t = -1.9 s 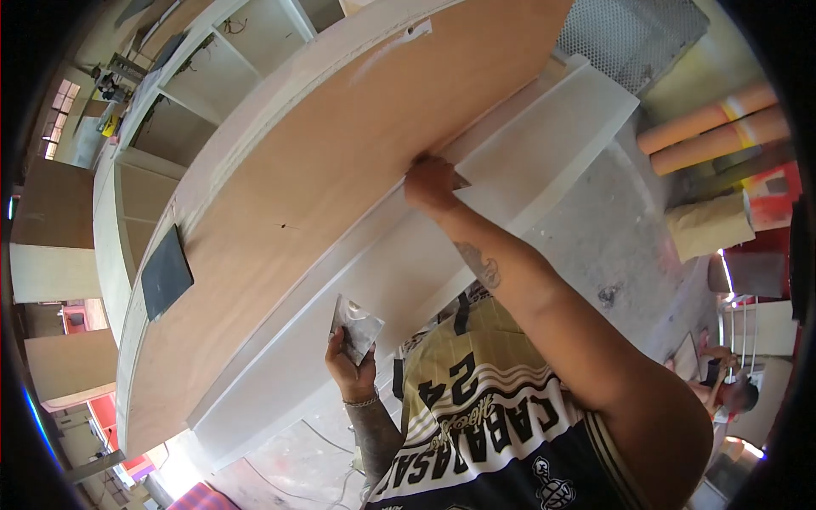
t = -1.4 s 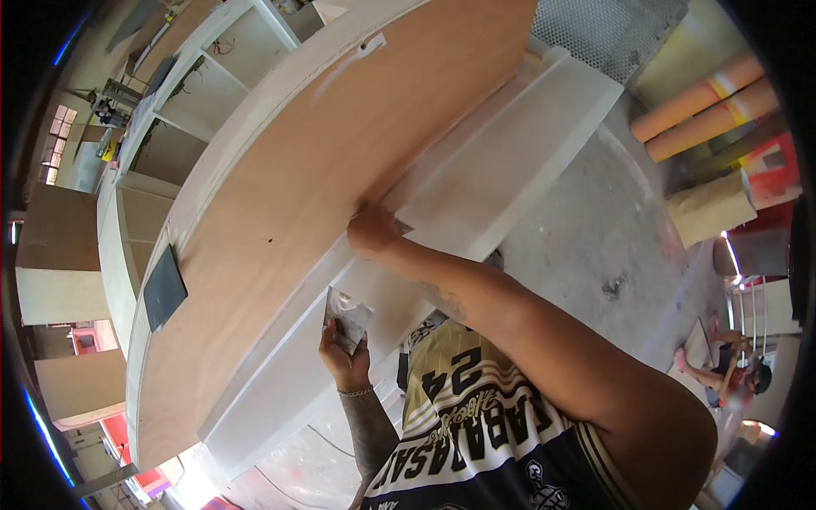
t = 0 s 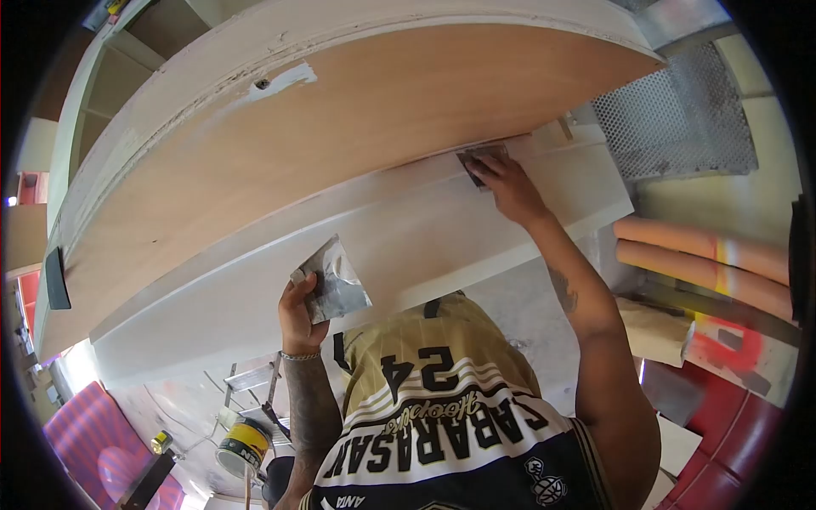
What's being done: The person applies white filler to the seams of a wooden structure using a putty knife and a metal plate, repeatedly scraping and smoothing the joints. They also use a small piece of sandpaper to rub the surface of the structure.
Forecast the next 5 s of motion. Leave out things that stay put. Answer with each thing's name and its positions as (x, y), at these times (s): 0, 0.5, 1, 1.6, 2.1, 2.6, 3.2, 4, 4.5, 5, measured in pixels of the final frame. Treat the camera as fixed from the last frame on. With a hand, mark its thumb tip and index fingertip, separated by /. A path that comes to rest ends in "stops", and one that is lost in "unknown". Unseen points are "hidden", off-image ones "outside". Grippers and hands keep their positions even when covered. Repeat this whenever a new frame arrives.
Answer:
flat metal putty scraper blade: (333, 282) (331, 281) (330, 297) (336, 283) (321, 282) (308, 297) (319, 287) (308, 305) (334, 281) (406, 257)
flat metal putty scraper blade: (482, 164) (514, 146) (493, 189) (389, 287) (523, 148) (484, 187) (336, 243) (471, 159) (372, 227) (483, 243)
left hand: (309, 275)/(316, 258) (306, 275)/(314, 258) (309, 288)/(319, 269) (323, 267)/(335, 255) (301, 273)/(311, 255) (288, 290)/(296, 282) (301, 285)/(311, 277) (291, 303)/(299, 292) (314, 277)/(321, 269) (389, 241)/(399, 228)
right hand: (498, 180)/(472, 167) (519, 157)/(516, 144) (460, 162)/(469, 154) (394, 307)/(367, 281) (520, 155)/(519, 148) (451, 168)/(460, 150) (361, 275)/(331, 244) (473, 172)/(479, 164) (392, 249)/(363, 217) (510, 262)/(477, 256)

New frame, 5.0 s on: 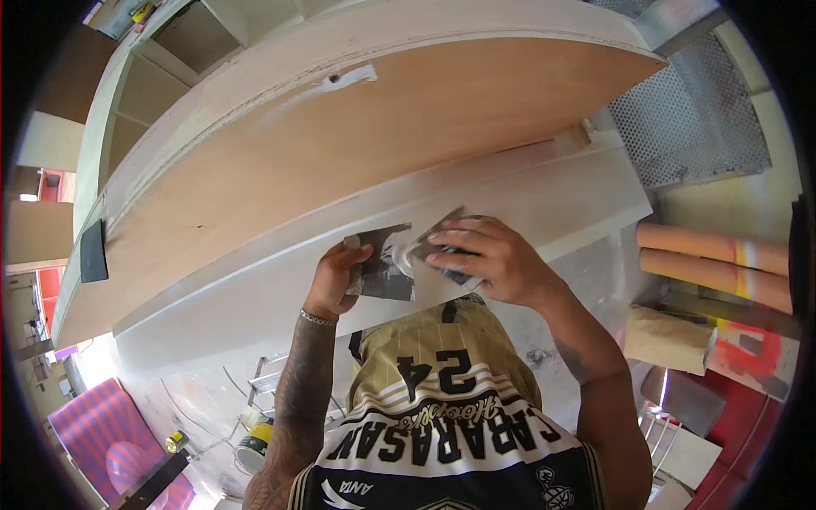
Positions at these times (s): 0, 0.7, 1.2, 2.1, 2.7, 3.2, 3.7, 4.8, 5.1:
flat metal putty scraper blade: (383, 263) (385, 272) (380, 276) (380, 277) (388, 269) (391, 256) (366, 276) (376, 269) (390, 268)
flat metal putty scraper blade: (445, 247) (539, 174) (526, 147) (561, 142) (458, 181) (487, 232) (540, 167) (490, 181) (436, 239)
left hand: (365, 248)/(377, 236) (363, 264)/(369, 249) (356, 269)/(359, 255) (357, 274)/(361, 258) (366, 264)/(371, 250) (369, 247)/(384, 233) (344, 271)/(353, 260) (354, 266)/(360, 256) (371, 262)/(380, 254)
right hand: (476, 266)/(436, 259) (555, 179)/(534, 165) (530, 159)/(531, 155) (562, 154)/(557, 143) (444, 190)/(450, 180) (509, 246)/(483, 224) (516, 163)/(514, 160) (485, 190)/(481, 178) (452, 262)/(428, 231)

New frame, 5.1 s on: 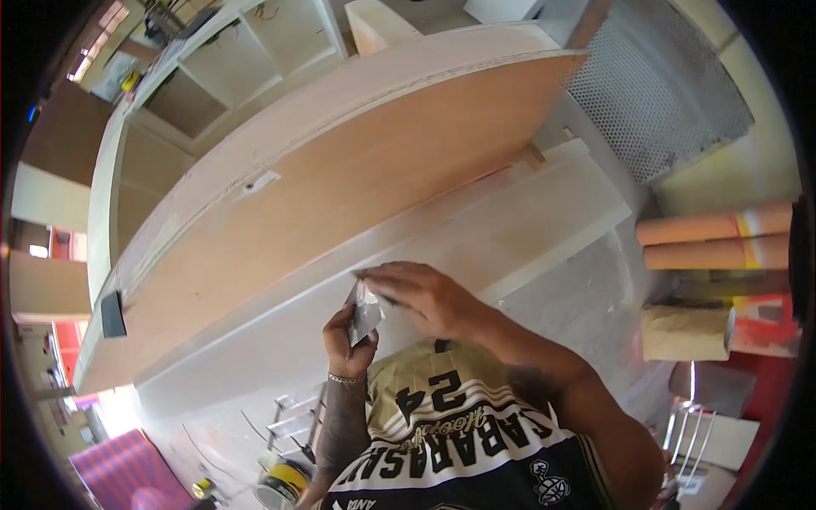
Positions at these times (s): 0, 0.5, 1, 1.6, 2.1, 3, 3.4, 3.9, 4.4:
flat metal putty scraper blade: (363, 312) (398, 333) (317, 345) (356, 317) (353, 318) (343, 324) (349, 325) (356, 321) (356, 327)
flat metal putty scraper blade: (380, 286) (442, 360) (513, 185) (516, 171) (513, 167) (491, 183) (507, 164) (509, 165) (485, 176)
left hand: (346, 309)/(353, 301) (396, 360)/(391, 349) (314, 359)/(315, 335) (350, 334)/(346, 312) (345, 335)/(344, 313) (334, 340)/(333, 317) (339, 341)/(337, 319) (345, 338)/(344, 318) (347, 341)/(346, 320)
right hand: (400, 303)/(368, 280) (455, 327)/(426, 312) (525, 202)/(520, 181) (515, 183)/(518, 181) (522, 173)/(510, 153) (494, 190)/(489, 178) (507, 175)/(507, 169) (508, 182)/(509, 181) (488, 193)/(488, 186)

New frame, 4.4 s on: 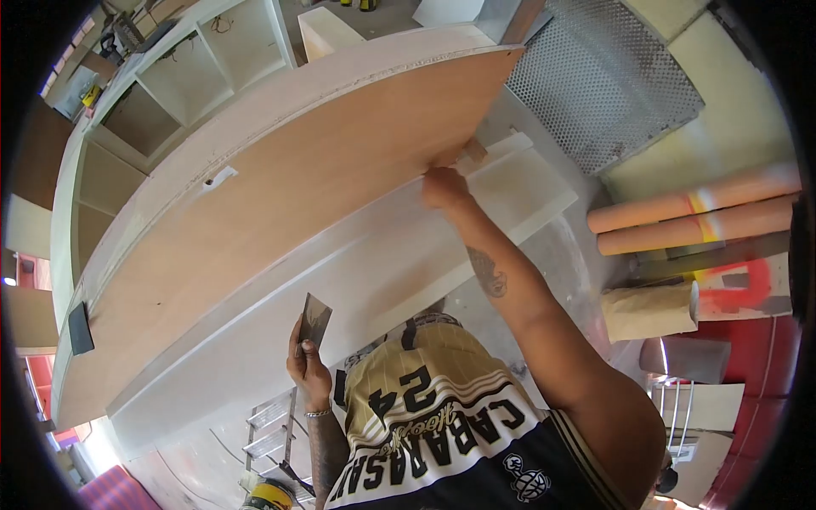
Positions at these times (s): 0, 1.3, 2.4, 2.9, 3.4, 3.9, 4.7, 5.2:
flat metal putty scraper blade: (314, 324) (336, 309) (371, 269) (407, 275) (393, 285) (398, 355) (590, 186) (555, 230)
flat metal putty scraper blade: (428, 172) (404, 202) (477, 211) (459, 207) (492, 199) (483, 182) (581, 204) (551, 140)
left hand: (306, 338)/(303, 318) (325, 320)/(320, 302) (348, 261)/(356, 243) (388, 275)/(393, 266) (374, 289)/(378, 270) (379, 361)/(382, 344) (600, 213)/(599, 189) (555, 231)/(549, 212)
right hand: (432, 187)/(433, 181) (416, 210)/(412, 205) (490, 223)/(472, 205) (469, 219)/(454, 200) (499, 209)/(483, 199) (486, 196)/(474, 185) (589, 188)/(575, 192) (560, 146)/(547, 140)

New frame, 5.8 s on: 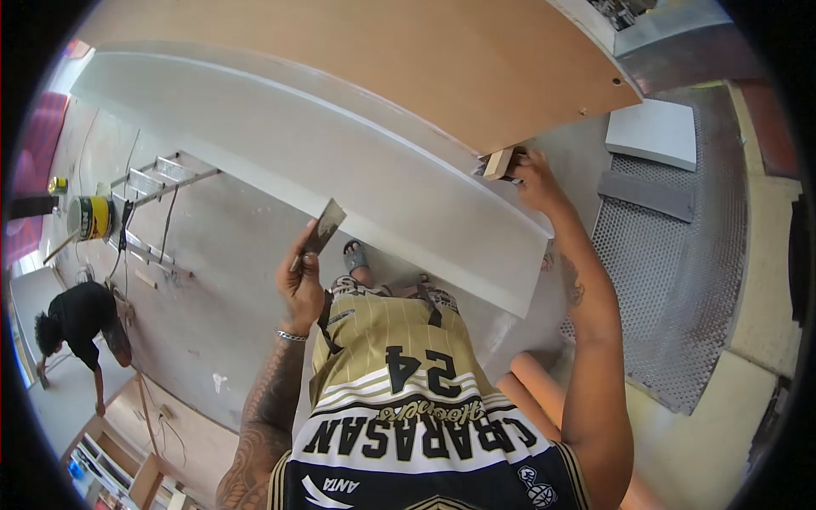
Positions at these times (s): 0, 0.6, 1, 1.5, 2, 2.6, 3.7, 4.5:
flat metal putty scraper blade: (321, 231) (459, 257) (555, 296) (568, 318) (603, 272) (568, 330) (564, 313) (569, 267)
flat metal putty scraper blade: (502, 164) (526, 187) (563, 221) (606, 321) (619, 254) (505, 176) (504, 176) (592, 233)
left hand: (310, 252)/(309, 224) (449, 281)/(441, 255) (539, 302)/(547, 287) (555, 319)/(565, 309) (599, 288)/(610, 275) (577, 339)/(561, 339) (573, 327)/(556, 322) (565, 279)/(559, 266)
right hand: (521, 179)/(508, 174) (546, 195)/(525, 193) (575, 229)/(562, 228) (616, 320)/(615, 324) (629, 245)/(615, 244) (519, 180)/(500, 175) (518, 179)/(501, 179) (601, 229)/(591, 230)

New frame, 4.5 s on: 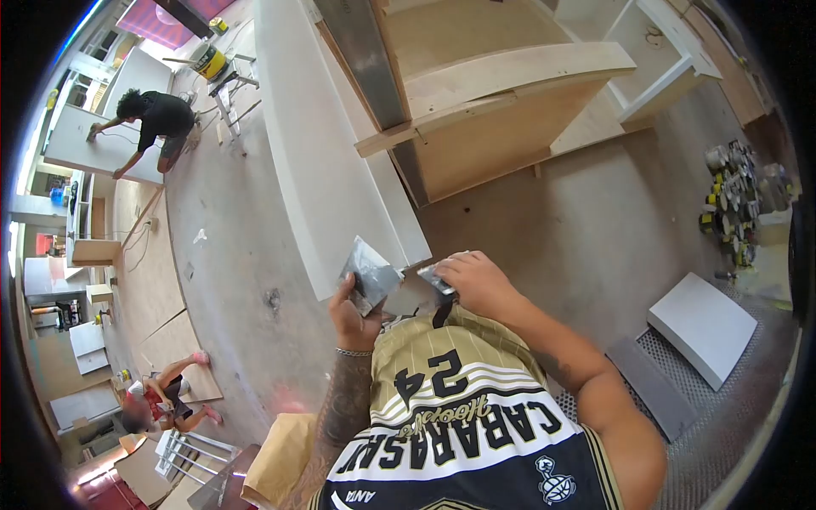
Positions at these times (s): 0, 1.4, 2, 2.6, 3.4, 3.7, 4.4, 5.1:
flat metal putty scraper blade: (370, 275) (347, 272) (340, 324) (338, 318) (352, 300) (365, 293) (350, 305) (348, 301)
flat metal putty scraper blade: (437, 278) (445, 270) (401, 179) (386, 168) (405, 213) (431, 261) (404, 249) (427, 252)
left hand: (349, 275)/(360, 264) (340, 287)/(328, 264) (343, 330)/(339, 308) (340, 335)/(333, 314) (349, 320)/(342, 297) (358, 313)/(352, 291) (345, 321)/(340, 304) (340, 318)/(339, 301)
right hand: (456, 286)/(438, 273) (453, 270)/(439, 265) (415, 183)/(396, 174) (401, 170)/(389, 163) (423, 214)/(399, 204) (450, 270)/(425, 257) (423, 252)/(402, 238) (438, 258)/(418, 246)

